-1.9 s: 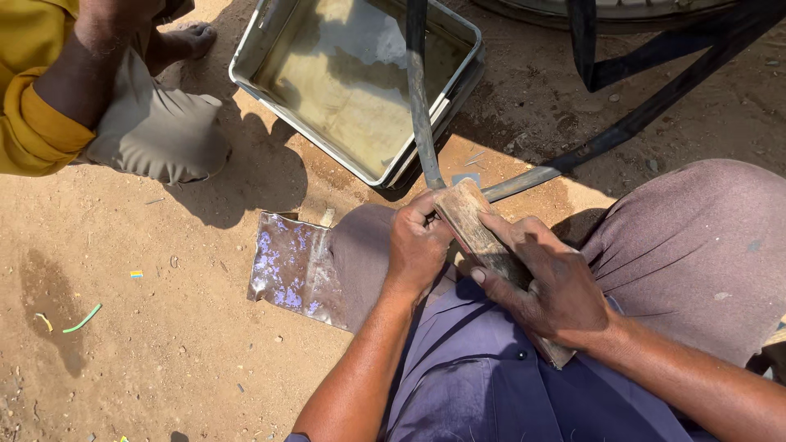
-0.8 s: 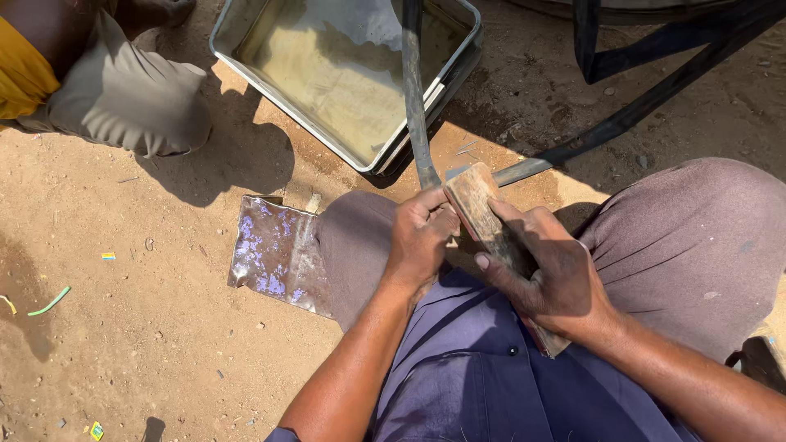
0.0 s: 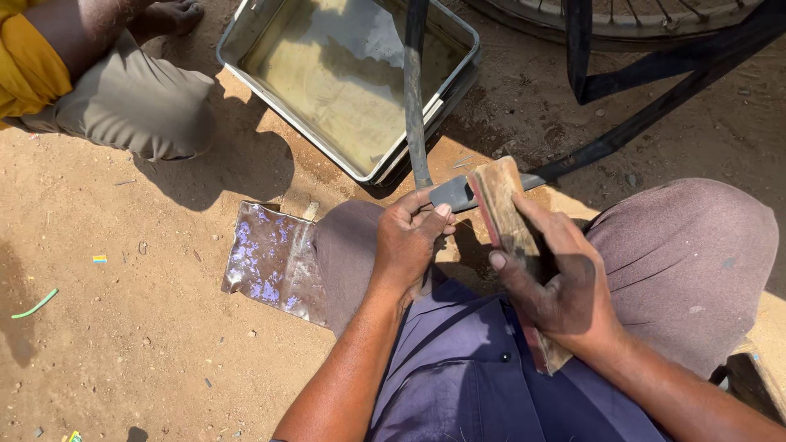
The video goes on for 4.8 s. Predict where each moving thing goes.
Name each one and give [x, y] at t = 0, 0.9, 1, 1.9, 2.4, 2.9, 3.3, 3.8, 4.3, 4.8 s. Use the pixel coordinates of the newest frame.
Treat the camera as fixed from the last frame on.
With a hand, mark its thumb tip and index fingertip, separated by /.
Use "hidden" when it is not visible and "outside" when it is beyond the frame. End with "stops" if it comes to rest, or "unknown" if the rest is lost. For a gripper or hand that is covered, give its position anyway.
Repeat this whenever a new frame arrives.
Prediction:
wooden sanding block with red edge: [519, 264] [543, 164] [569, 144] [502, 226] [551, 144] [494, 256] [505, 256] [551, 139] [526, 215] [512, 216]
small grey rubber patch: [452, 194] [509, 231] [494, 208] [469, 211] [491, 226] [471, 212] [457, 202] [507, 240] [460, 176] [482, 212]
left hand: [452, 212]/[454, 198] [494, 230]/[504, 214] [485, 219]/[499, 198] [477, 224]/[482, 192] [478, 229]/[490, 193] [460, 216]/[466, 195] [468, 220]/[476, 200] [493, 232]/[499, 211] [472, 205]/[478, 200] [480, 218]/[490, 208]
right hand: [500, 249]/[523, 192] [527, 156]/[555, 116] [541, 154]/[576, 114] [495, 206]/[509, 159] [527, 142]/[559, 110] [486, 209]/[513, 157] [495, 214]/[518, 165] [532, 144]/[564, 110] [513, 201]/[543, 152] [499, 213]/[519, 161]

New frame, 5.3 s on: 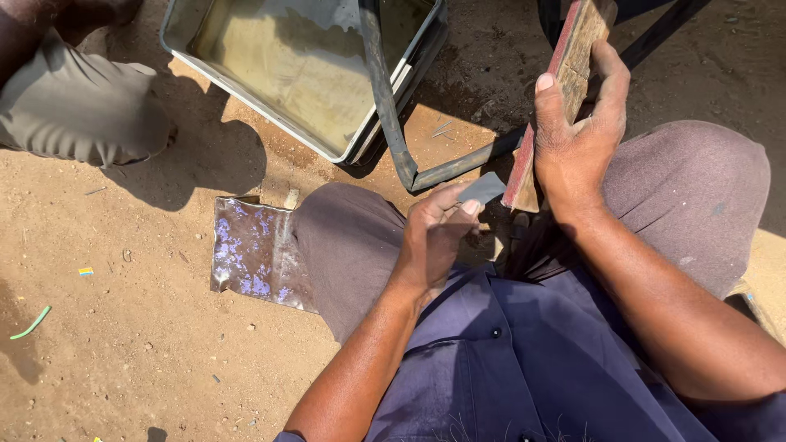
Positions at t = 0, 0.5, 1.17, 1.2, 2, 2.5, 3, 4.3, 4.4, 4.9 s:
wooden sanding block with red edge: [559, 101] [501, 241] [502, 195] [496, 233] [509, 216] [563, 99] [524, 218] [537, 111] [536, 136] [500, 230]
small grey rubber patch: [481, 190] [432, 163] [424, 160] [419, 161] [462, 188] [496, 212] [454, 167] [495, 224] [459, 184] [472, 198]
left hand: [473, 200]/[482, 191] [451, 191]/[461, 171] [441, 188]/[454, 170] [447, 190]/[460, 176] [472, 200]/[482, 181] [484, 215]/[491, 189] [474, 193]/[486, 180] [479, 225]/[487, 194] [467, 213]/[473, 179] [469, 205]/[476, 176]
right hand: [527, 119]/[565, 72] [487, 184]/[504, 130] [484, 191]/[503, 133] [479, 196]/[496, 137] [488, 205]/[502, 146] [534, 116]/[572, 70] [510, 190]/[536, 127] [511, 128]/[544, 82] [509, 150]/[539, 98] [479, 189]/[498, 131]

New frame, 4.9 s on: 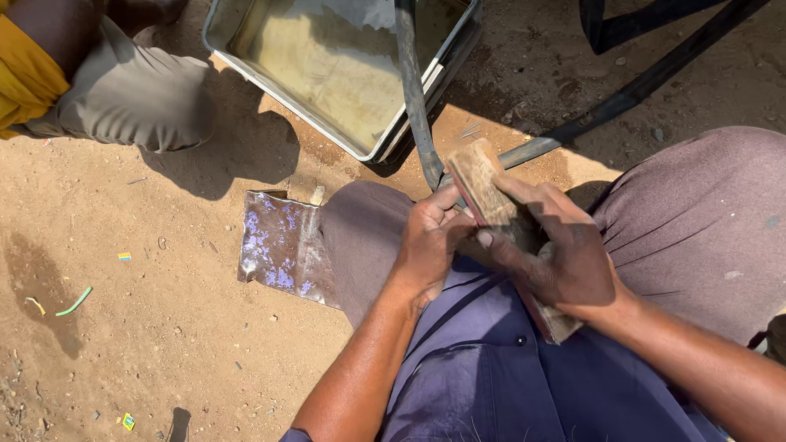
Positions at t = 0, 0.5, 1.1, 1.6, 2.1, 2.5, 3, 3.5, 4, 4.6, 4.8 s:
wooden sanding block with red edge: [512, 239] [545, 109] [513, 244] [553, 126] [523, 199] [554, 209] [529, 260] [556, 137] [568, 142] [545, 137] [522, 222]
small grey rubber patch: [484, 206] [498, 220] [504, 218] [510, 216] [458, 165] [461, 170] [478, 166] [521, 216] [477, 182] [513, 210] [450, 159]
left hand: [480, 213]/[488, 184] [486, 222]/[495, 195] [481, 208]/[491, 192] [498, 210]/[502, 200] [479, 190]/[483, 175] [456, 191]/[457, 177] [487, 204]/[495, 186] [507, 221]/[514, 209] [485, 205]/[495, 187] [497, 213]/[500, 210] [469, 194]/[479, 190]
right hand: [491, 197]/[512, 139] [518, 127]/[556, 84] [494, 208]/[518, 147] [522, 136]/[566, 90] [514, 199]/[543, 142] [531, 228]/[561, 177] [505, 222]/[525, 156] [539, 145]/[575, 100] [541, 135]/[578, 87] [527, 139]/[558, 100] [509, 197]/[533, 140]

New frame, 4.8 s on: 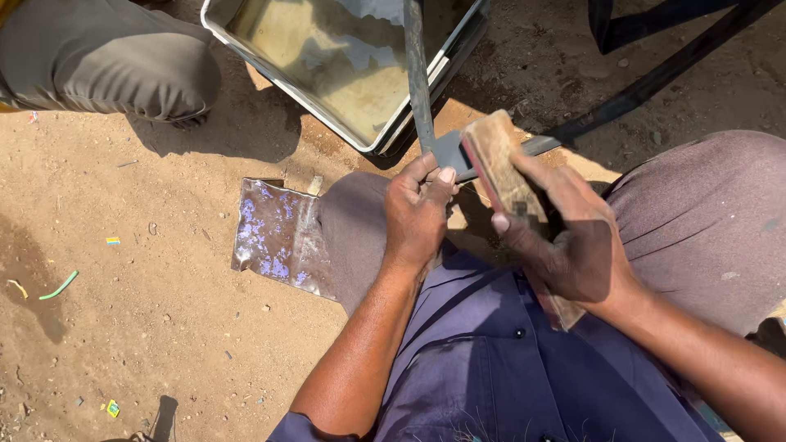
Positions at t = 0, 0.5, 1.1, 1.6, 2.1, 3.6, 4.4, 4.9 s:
wooden sanding block with red edge: [521, 219] [507, 169] [520, 208] [517, 168] [572, 107] [561, 131] [542, 207] [523, 170]
small grey rubber patch: [450, 153] [488, 195] [454, 154] [493, 185] [498, 193] [480, 173] [470, 158] [503, 203]
left hand: [468, 190]/[477, 186] [474, 203]/[478, 196] [467, 185]/[478, 179] [478, 197]/[489, 178] [493, 203]/[504, 170] [480, 202]/[491, 201] [481, 189]/[494, 178] [492, 208]/[501, 184]
right hand: [509, 193]/[534, 136] [495, 178]/[523, 127] [508, 182]/[531, 128] [505, 160]/[529, 115] [552, 119]/[582, 85] [535, 144]/[568, 102] [528, 178]/[558, 126] [509, 173]/[538, 123]

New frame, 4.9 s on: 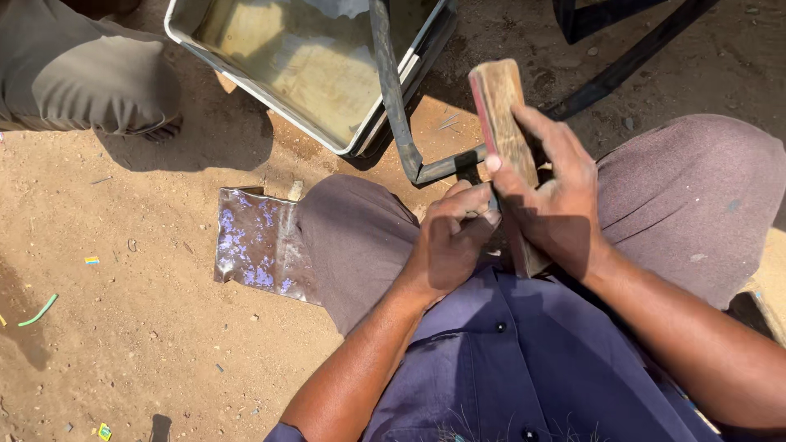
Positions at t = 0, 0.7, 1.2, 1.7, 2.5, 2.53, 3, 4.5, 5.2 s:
wooden sanding block with red edge: [511, 167] [501, 215] [541, 184] [518, 205] [511, 233] [510, 222] [546, 117] outside [709, 300]
small grey rubber patch: [493, 200] [465, 182] [447, 171] [455, 159] [459, 174] [462, 177] [511, 214] [523, 107] [547, 103]
left hand: [482, 206]/[491, 181] [475, 191]/[483, 191] [450, 180]/[454, 171] [472, 183]/[485, 165] [479, 189]/[487, 175] [488, 195]/[494, 182] [501, 214]/[509, 183] [532, 119]/[528, 85] [545, 125]/[547, 96]
right hand: [497, 170]/[525, 119] [483, 203]/[502, 146] [541, 204]/[566, 164] [504, 173]/[540, 116] [505, 185]/[534, 128] [503, 185]/[532, 129] [527, 133]/[569, 85] outside [650, 324]/[673, 307]

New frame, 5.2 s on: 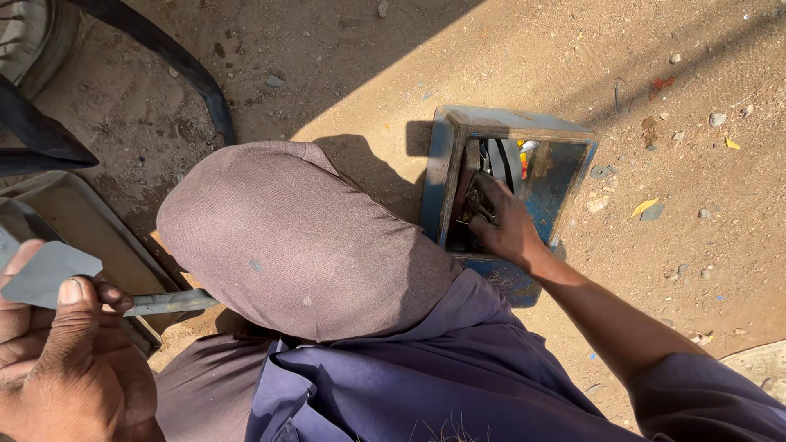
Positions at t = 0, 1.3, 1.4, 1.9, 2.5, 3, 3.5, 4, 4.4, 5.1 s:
wooden sanding block with red edge: [467, 182] [470, 162] [470, 162] hidden hidden hidden hidden hidden hidden hidden
small grey rubber patch: [52, 275] [82, 300] [73, 304] outside [95, 274] [84, 262] [19, 256] outside [21, 323] [88, 326]
yellow glue tube: [523, 166] [523, 166] [508, 151] [512, 175] outside outside outside outside outside outside
left hand: [75, 289]/[49, 265] [99, 304]/[74, 279] [84, 309]/[59, 285] [8, 306]/outside [100, 287]/[78, 251] [33, 313]/[70, 306] outside [99, 435]/[115, 385] outside [44, 329]/[93, 272]
right hand: [480, 212]/[482, 183] [520, 156]/[533, 142] [525, 150]/[536, 142] [574, 142]/[594, 141] [49, 280]/[70, 247] [84, 274]/[108, 245] [29, 270]/[63, 242] outside/[25, 264] [33, 328]/[68, 313] outside/[22, 252]

